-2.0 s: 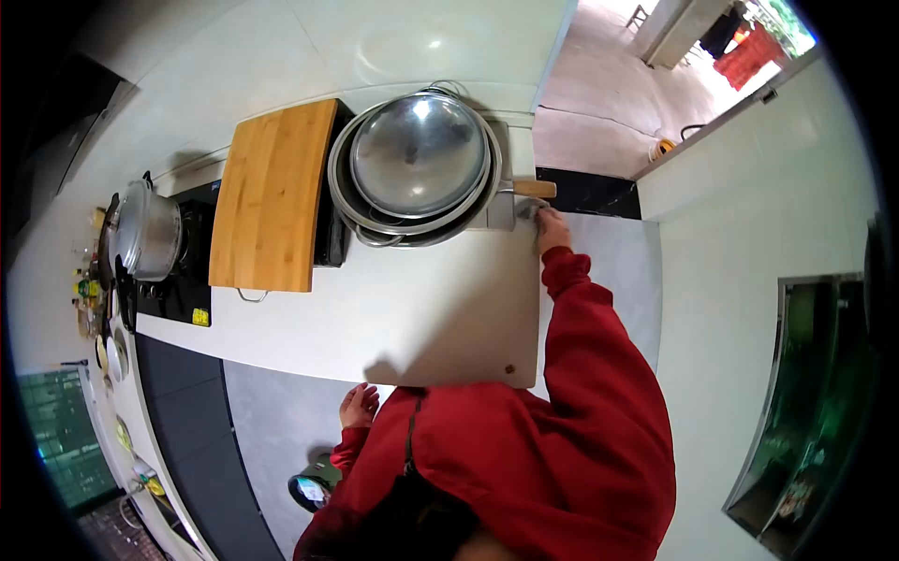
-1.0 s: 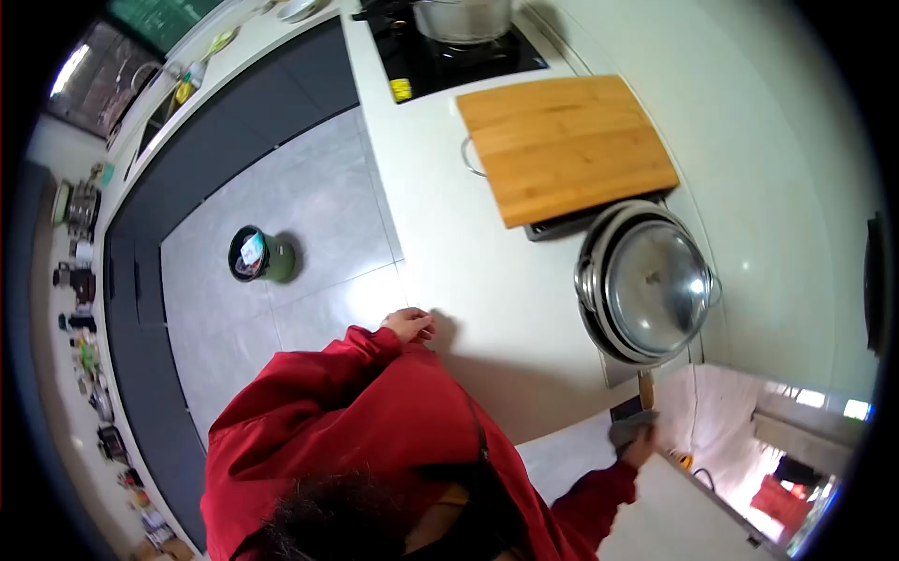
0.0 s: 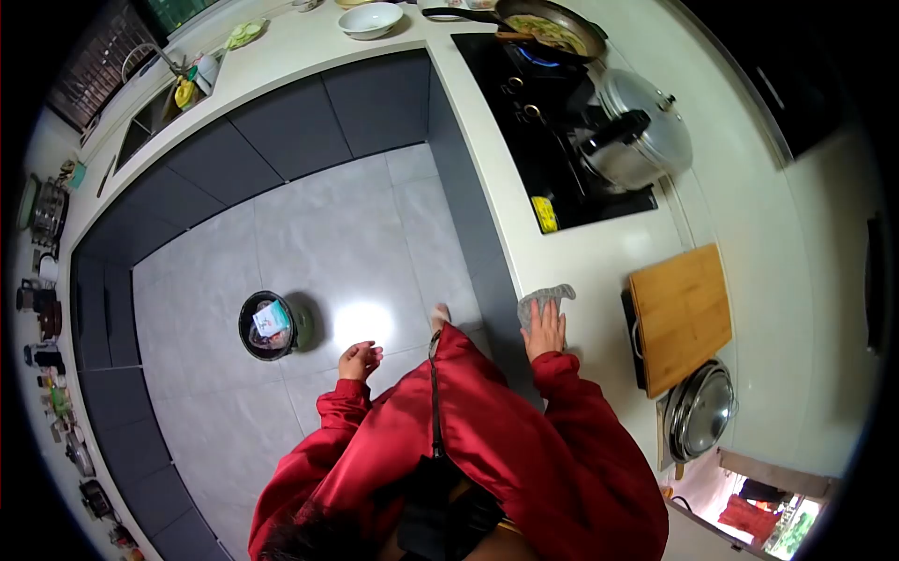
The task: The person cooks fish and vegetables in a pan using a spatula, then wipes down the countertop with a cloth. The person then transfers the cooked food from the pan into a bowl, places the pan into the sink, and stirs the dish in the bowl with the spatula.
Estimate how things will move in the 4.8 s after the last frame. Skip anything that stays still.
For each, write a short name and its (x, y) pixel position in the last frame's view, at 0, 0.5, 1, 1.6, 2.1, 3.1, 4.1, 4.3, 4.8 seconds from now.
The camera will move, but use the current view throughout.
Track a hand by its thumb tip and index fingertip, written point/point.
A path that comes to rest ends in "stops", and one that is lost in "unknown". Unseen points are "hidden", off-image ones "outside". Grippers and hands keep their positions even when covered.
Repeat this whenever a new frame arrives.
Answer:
grey cleaning cloth: (544, 300) (479, 143) (331, 91) (280, 62) (227, 62) stops
metal spatula with wooden handle: (517, 36) (517, 36) (517, 36) (517, 36) (517, 36) (517, 36) (517, 36) (534, 30) (547, 15)
left hand: (366, 343)/(372, 342) (336, 196)/(343, 199) (283, 152)/(287, 151) (220, 141)/(224, 141) (189, 117)/(193, 118) (277, 51)/(280, 54) (452, 2)/(452, 14) (452, 8)/(450, 15) (446, 20)/(449, 28)
right hand: (527, 330)/(537, 302) (468, 155)/(473, 140) (327, 71)/(325, 73) (272, 75)/(271, 63) (219, 72)/(222, 63) (290, 112)/(293, 114) (495, 27)/(520, 36) (504, 31)/(532, 40) (527, 21)/(544, 18)

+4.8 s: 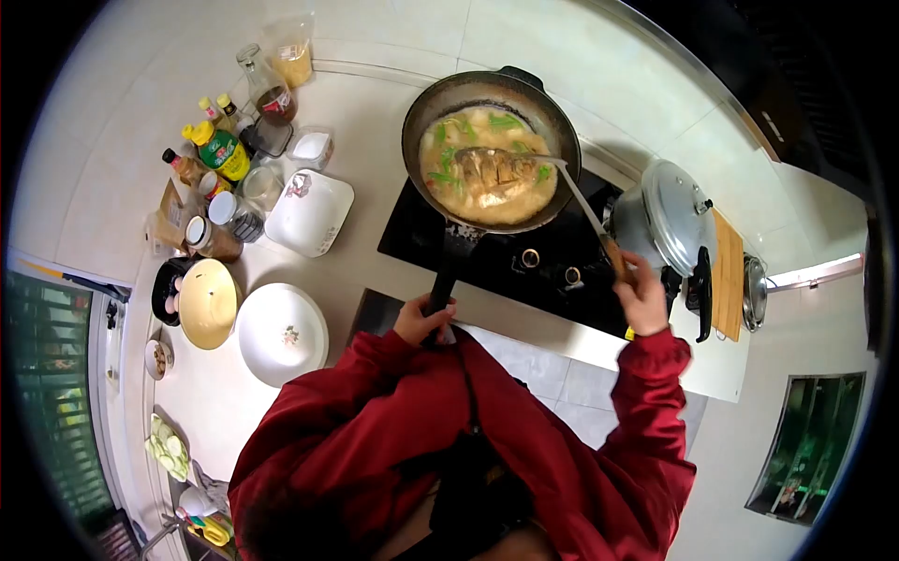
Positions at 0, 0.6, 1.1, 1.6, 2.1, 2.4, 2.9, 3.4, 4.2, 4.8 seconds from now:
metal spatula with wooden handle: (590, 213) (560, 242) (538, 230) (585, 195) (520, 165) (527, 166) (577, 186) (600, 211) (553, 227) (522, 146)
browned piece of fish: (493, 170) (493, 170) (493, 162) (493, 153) (486, 160) (493, 170) (497, 165) (482, 170) (479, 155) (482, 158)
right hand: (623, 285)/(625, 255) (611, 306)/(608, 274) (570, 286)/(572, 257) (615, 260)/(615, 230) (532, 187)/(534, 165) (556, 194)/(552, 173) (602, 212)/(592, 205) (653, 262)/(642, 242) (608, 261)/(600, 254) (559, 180)/(558, 164)

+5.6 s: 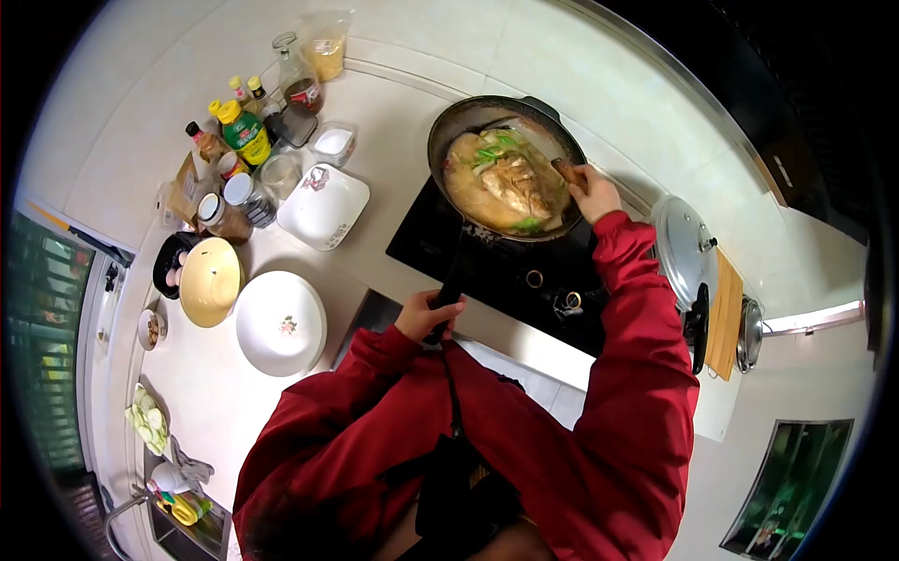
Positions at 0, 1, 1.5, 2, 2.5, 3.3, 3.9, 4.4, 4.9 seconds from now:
metal spatula with wooden handle: (553, 161) (584, 230) (543, 234) (525, 211) (537, 213) (527, 222) stops
round white bowl with flower print: (279, 324) (279, 324) (279, 324) (279, 324) (279, 324) (279, 324) (280, 324) (281, 323) (297, 316)
browned piece of fish: (514, 182) (514, 186) (490, 163) (490, 154) stops
left hand: (462, 307)/(461, 305) (462, 304)/(456, 312) (460, 305)/(458, 309) (460, 304)/(462, 304) (432, 294)/(438, 295) (301, 354)/(323, 356) (286, 360)/(301, 354) (299, 359)/(300, 352) (298, 362)/(301, 353)
right hand: (571, 188)/(578, 172) (610, 250)/(599, 260) (578, 252)/(555, 259) (558, 235)/(546, 237) (571, 231)/(556, 229) (585, 260)/(572, 268) (526, 285)/(536, 263) (527, 266)/(547, 273) (538, 269)/(555, 251)

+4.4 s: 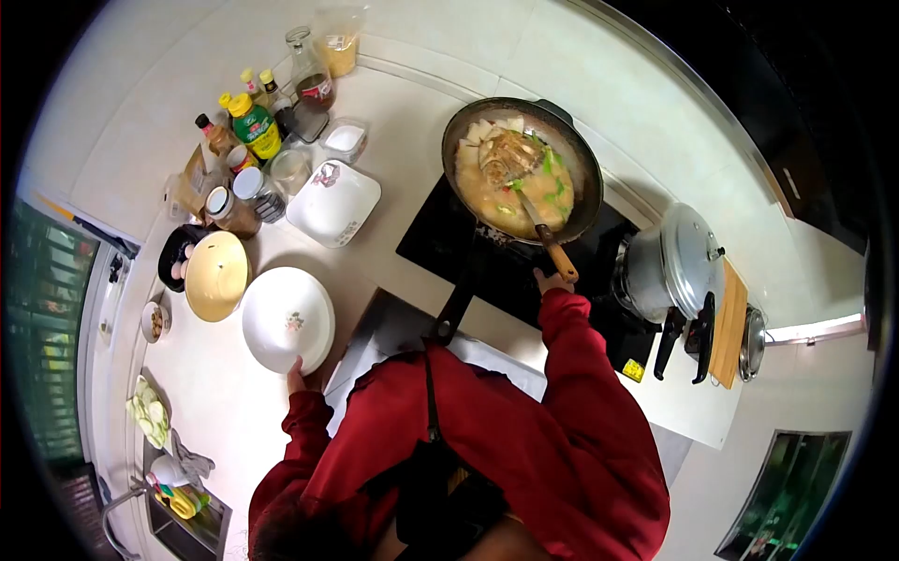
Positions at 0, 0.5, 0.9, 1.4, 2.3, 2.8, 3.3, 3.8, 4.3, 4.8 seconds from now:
metal spatula with wooden handle: (538, 224) (537, 223) (550, 209) (572, 221) (628, 208) (612, 209) (617, 178) (654, 162) (602, 196) (559, 192)
round white bowl with flower print: (288, 320) (305, 313) (336, 238) (387, 155) (444, 130) (519, 157) (515, 156) (467, 134) (408, 137) (405, 149)
browned piece of fish: (508, 156) (508, 156) (508, 156) (514, 163) (556, 145) (525, 155) (512, 161) (461, 143) (402, 152) (395, 166)
left hand: (305, 357)/(306, 349) (305, 360)/(308, 351) (312, 299)/(314, 287) (344, 201)/(346, 205) (402, 142)/(406, 144) (482, 174)/(484, 173) (473, 178)/(477, 177) (424, 161)/(429, 156) (356, 167)/(357, 174) (353, 181)/(354, 190)
right hand: (536, 269)/(556, 277) (550, 273)/(566, 256) (582, 235)/(576, 226) (606, 256)/(600, 243) (686, 258)/(674, 241) (686, 249)/(668, 236) (700, 171)/(681, 169) (717, 171)/(706, 163) (645, 206)/(639, 203) (597, 219)/(591, 211)

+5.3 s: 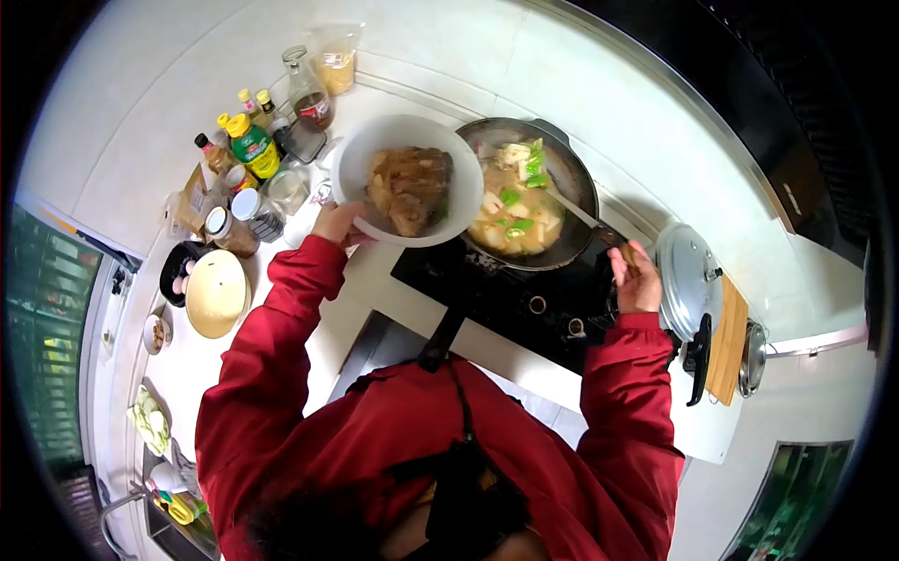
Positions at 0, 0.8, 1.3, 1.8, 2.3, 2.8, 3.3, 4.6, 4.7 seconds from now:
metal spatula with wooden handle: (586, 219) (570, 202) (641, 189) (592, 252) (548, 234) (594, 230) (621, 223) (563, 225) (548, 221)
round white bowl with flower print: (407, 181) (489, 189) (461, 177) (402, 172) (389, 181) (409, 179) (465, 178) (381, 184) (381, 186)
browned piece of fish: (409, 187) (486, 205) (465, 184) (411, 180) (398, 187) (416, 186) (467, 186) (393, 197) (393, 198)
left hand: (359, 202)/(363, 209) (453, 205)/(453, 206) (425, 213)/(425, 207) (357, 204)/(360, 208) (342, 216)/(346, 222) (366, 208)/(373, 209) (427, 199)/(430, 202) (335, 223)/(338, 229) (332, 225)/(335, 232)
right hand: (639, 254)/(631, 244) (665, 217)/(647, 205) (718, 212)/(704, 199) (648, 250)/(640, 247) (598, 260)/(591, 252) (655, 268)/(646, 257) (705, 258)/(691, 244) (611, 241)/(606, 235) (593, 242)/(588, 233)

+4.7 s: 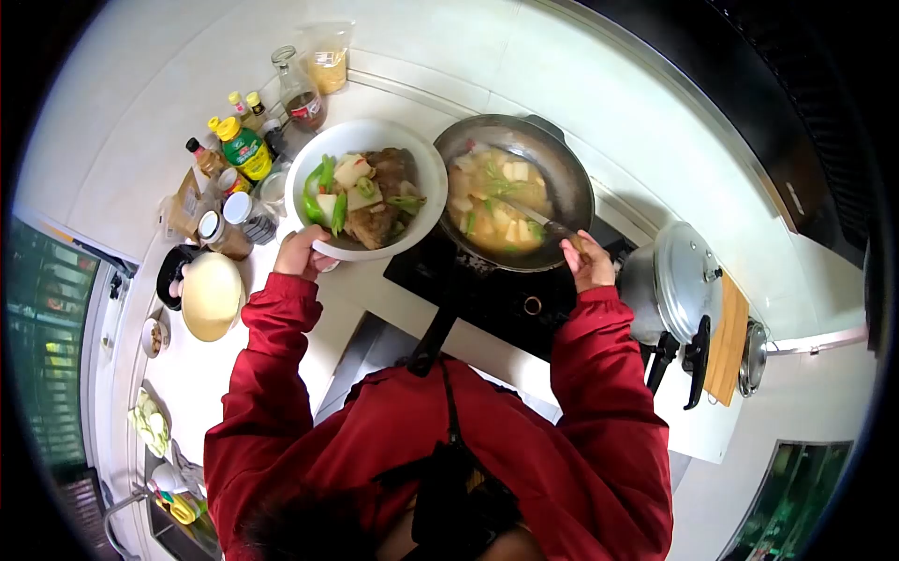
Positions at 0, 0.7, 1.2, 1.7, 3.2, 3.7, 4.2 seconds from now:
metal spatula with wooden handle: (541, 220) (571, 218) (619, 219) (574, 173) (592, 244) (536, 232) (582, 219)
round white bowl with flower print: (367, 189) (387, 191) (434, 186) (461, 198) (379, 189) (381, 189) (389, 186)
browned piece of fish: (379, 201) (399, 206) (443, 202) (463, 221) (387, 213) (390, 216) (397, 209)
left hand: (318, 230)/(321, 237) (343, 228)/(347, 230) (394, 213)/(400, 214) (415, 220)/(420, 222) (334, 225)/(343, 228) (334, 224)/(343, 229) (347, 217)/(357, 219)
right hand: (588, 242)/(583, 233) (629, 249)/(620, 240) (704, 258)/(688, 246) (687, 128)/(671, 149) (653, 236)/(647, 238) (592, 257)/(584, 250) (651, 253)/(641, 247)

